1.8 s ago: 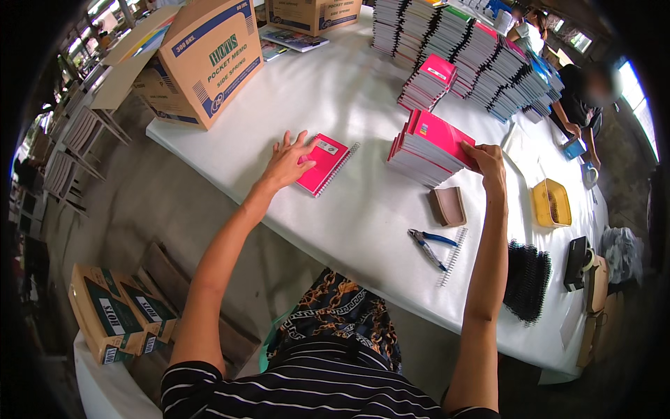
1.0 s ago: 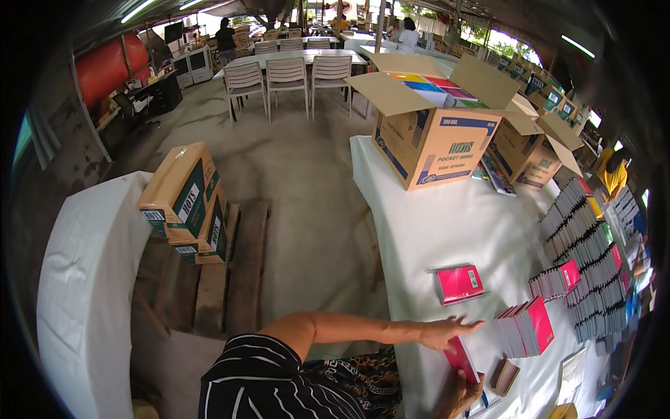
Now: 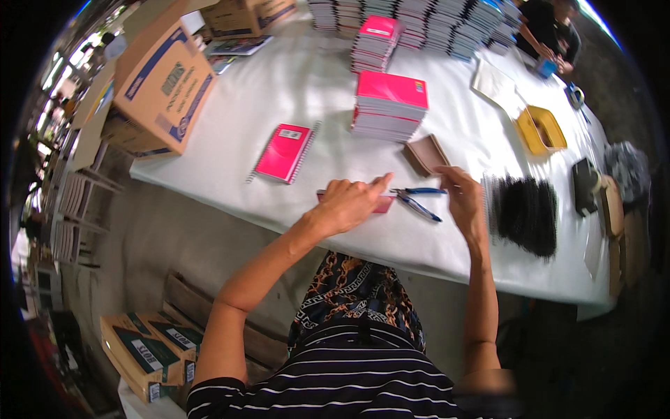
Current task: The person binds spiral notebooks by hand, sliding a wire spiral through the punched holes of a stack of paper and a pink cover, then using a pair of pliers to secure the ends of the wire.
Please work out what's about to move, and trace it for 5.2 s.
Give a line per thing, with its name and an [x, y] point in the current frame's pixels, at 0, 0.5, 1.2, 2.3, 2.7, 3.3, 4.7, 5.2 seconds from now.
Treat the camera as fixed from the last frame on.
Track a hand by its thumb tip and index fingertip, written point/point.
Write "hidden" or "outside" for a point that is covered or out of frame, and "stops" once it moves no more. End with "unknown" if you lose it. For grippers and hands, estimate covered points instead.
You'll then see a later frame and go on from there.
pink notebook: [366, 203] [370, 204] [352, 201] [360, 207] [363, 208] [366, 205] [371, 206] [365, 199]
brown curved pad: [427, 156] [427, 156] [427, 156] [399, 193] [400, 191] [383, 189] [371, 185] [442, 157]
black wire spiral: [448, 191] [416, 201] [413, 209] [405, 207] [411, 215] [406, 205] [368, 197] [367, 183]
left hand: [382, 203]/[388, 174] [378, 200]/[390, 173] [387, 213]/[396, 177] [357, 205]/[374, 163] [358, 209]/[374, 160] [348, 204]/[362, 159] [353, 199]/[335, 150] [349, 196]/[352, 176]
right hand: [445, 184]/[439, 169] [399, 203]/[398, 197] [396, 200]/[397, 198] [415, 189]/[399, 187] [420, 190]/[396, 190] [397, 191]/[391, 188] [390, 182]/[378, 185] [424, 202]/[428, 183]

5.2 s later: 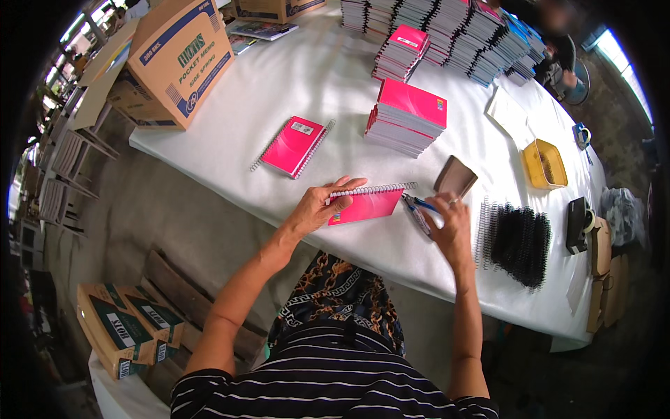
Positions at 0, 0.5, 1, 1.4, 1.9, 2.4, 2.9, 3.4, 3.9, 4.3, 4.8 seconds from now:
pink notebook: [366, 205] [363, 175] [364, 176] [313, 136] [303, 139] [295, 143] stops
pink notebook: [414, 103] [414, 103] [414, 103] [414, 103] [412, 101] [393, 133] [383, 210] [381, 209] [379, 209] stops
blue-handled pliers: [420, 211] [382, 218] [373, 227] [423, 192] [436, 210] stops
black wire spiral: [372, 190] [367, 177] [367, 178] [319, 135] [316, 142] [314, 149] stops
black wire spiral: hidden hidden hidden hidden hidden hidden hidden [473, 235] [481, 229] [435, 219] [422, 217]
left hand: [353, 201]/[358, 180] [355, 195]/[363, 162] [351, 196]/[362, 164] [313, 156]/[316, 121] [314, 174]/[316, 130] [367, 133]/[357, 110] [386, 215]/[403, 197] [386, 215]/[403, 191] [392, 217]/[406, 196] [389, 214]/[405, 191] [387, 214]/[402, 190]
right hand: [423, 216]/[430, 198] [376, 235]/[380, 207] [378, 223]/[368, 227] [421, 200]/[427, 187] [431, 106]/[443, 120] [406, 161]/[410, 155] [477, 199]/[483, 202] [479, 212]/[488, 209] [493, 210]/[497, 199] [416, 218]/[414, 206] [412, 219]/[410, 208]

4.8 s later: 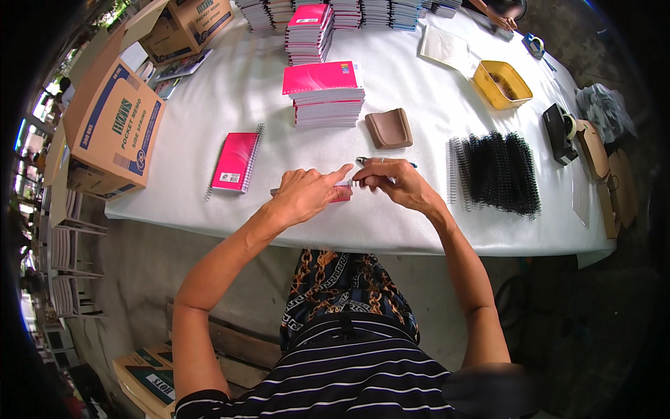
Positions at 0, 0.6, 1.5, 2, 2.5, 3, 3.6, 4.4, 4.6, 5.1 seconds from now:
pink notebook: [330, 194] [323, 210] [321, 203] [320, 199] [321, 194] [314, 199] [313, 197] [308, 167] [321, 164] [323, 161]
blue-handled pliers: [379, 162] [379, 162] [379, 162] [379, 162] [379, 162] [379, 162] [379, 162] [380, 162] [383, 154] [342, 199]
brown curved pad: [388, 129] [388, 129] [363, 183] [353, 182] [339, 177] [326, 170] [315, 174] [409, 137] stops
black wire spiral: [377, 183] [379, 225] [375, 215] [366, 196] [355, 191] [334, 189] [328, 187] [317, 164] [331, 165] [332, 161]
left hand: [341, 193]/[348, 164] [349, 220]/[354, 196] [340, 211]/[333, 159] [335, 205]/[329, 150] [328, 200]/[322, 146] [314, 197]/[298, 140] [309, 192]/[272, 144] [315, 186]/[303, 158] [326, 190]/[312, 160] [326, 189]/[315, 158]
right hand: [366, 190]/[358, 180] [380, 174]/[371, 162] [387, 178]/[358, 177] [369, 183]/[354, 177] [351, 177]/[349, 171] [343, 157]/[332, 166] [322, 170]/[325, 169] [385, 174]/[387, 156] [387, 174]/[380, 151] [343, 216]/[330, 193]

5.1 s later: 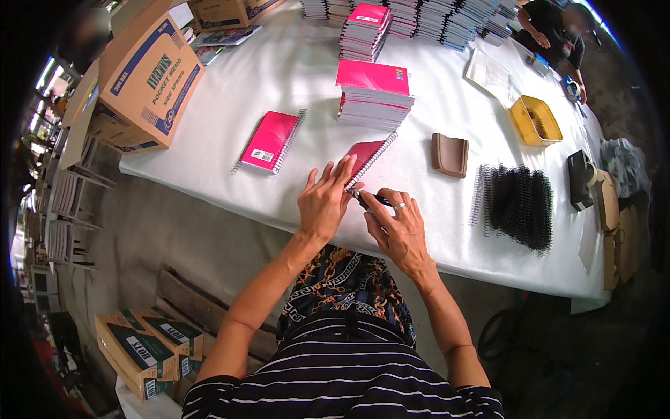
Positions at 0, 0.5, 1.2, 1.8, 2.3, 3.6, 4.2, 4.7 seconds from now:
pink notebook: [364, 158] [336, 148] [269, 141] stops
pink notebook: [373, 78] [373, 78] [373, 78] [370, 79] [362, 74] [354, 184] stops
blue-handled pliers: [371, 200] [402, 177] [421, 171] stops
black wire spiral: [372, 160] [348, 149] [293, 143] [287, 142] stops
left hand: [358, 187]/[354, 154] [330, 168]/[331, 135] [269, 145]/[268, 117] [292, 118]/[288, 86] [338, 120]/[318, 98] [340, 187]/[325, 137] [381, 193]/[384, 160] [375, 187]/[380, 154]
right hand: [371, 216]/[365, 191] [397, 185]/[399, 159] [336, 174]/[327, 154] [392, 83]/[413, 91] [390, 90]/[395, 97] [367, 187]/[368, 182] [417, 177]/[416, 163] [491, 166]/[493, 167]

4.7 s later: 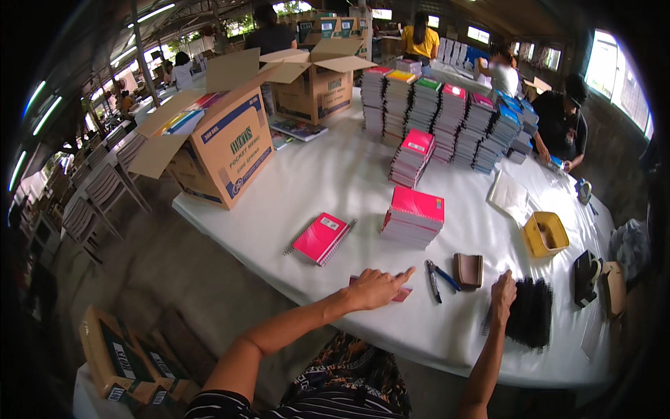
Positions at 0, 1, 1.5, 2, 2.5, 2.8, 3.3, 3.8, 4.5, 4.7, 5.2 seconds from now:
brown curved pad: [468, 270] [468, 270] [468, 270] [472, 261] [422, 290] [423, 288] [418, 283] [408, 281] [406, 276] [404, 275] [396, 271]
black wire spiral: [489, 312] [433, 291] [445, 296] [427, 315] [424, 313] [425, 312] [418, 293] [415, 298] [406, 290] [407, 289] [395, 280]
left hand: [400, 292]/[408, 266] [392, 287]/[409, 268] [394, 296]/[411, 269] [396, 314]/[414, 276] [380, 300]/[397, 252] [378, 302]/[397, 256] [375, 296]/[393, 257] [385, 288]/[385, 236] [381, 282]/[373, 241] [379, 279]/[375, 242] [374, 281]/[369, 242]
right hand: [501, 278]/[503, 279] [416, 286]/[413, 284] [415, 286]/[416, 281] [464, 277]/[466, 257] [416, 290]/[405, 283] [414, 291]/[400, 281] [423, 277]/[403, 273] [411, 281]/[403, 277] [411, 273]/[404, 272] [407, 274]/[403, 271] [399, 265]/[397, 268]

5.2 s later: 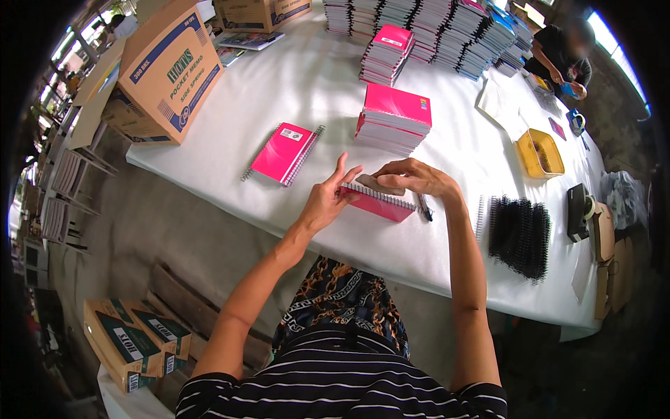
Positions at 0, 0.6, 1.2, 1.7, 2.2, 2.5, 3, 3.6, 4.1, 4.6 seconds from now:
pink notebook: [378, 204] [359, 200] [367, 201] [353, 176] [356, 175] [328, 145] [296, 147] [290, 149] stops
pink notebook: [398, 104] [398, 104] [398, 104] [398, 104] [398, 104] [398, 104] [401, 103] [374, 149] [372, 205] [368, 207]
blue-handled pliers: [423, 205] [423, 205] [423, 205] [404, 195] [363, 214] [397, 192] [425, 203] stops
brown curved pad: [380, 184] [460, 182] stops
black wire spiral: [379, 196] [361, 193] [367, 189] [367, 182] [366, 177] [334, 152] [310, 152] stops
left hand: [354, 195]/[344, 150] [346, 193]/[359, 170] [360, 193]/[367, 167] [357, 201]/[356, 170] [351, 198]/[350, 167] [324, 173]/[325, 139] [310, 181]/[311, 136] [380, 154]/[371, 145] [369, 206]/[358, 158] [390, 212]/[403, 172]
right hand: [383, 178]/[381, 180] [362, 207]/[371, 192] [389, 188]/[382, 173] [408, 210]/[406, 189] [365, 221]/[365, 216] [400, 198]/[397, 192] [418, 113]/[434, 122] [382, 182]/[383, 188] [384, 212]/[388, 201] [382, 222]/[386, 207]

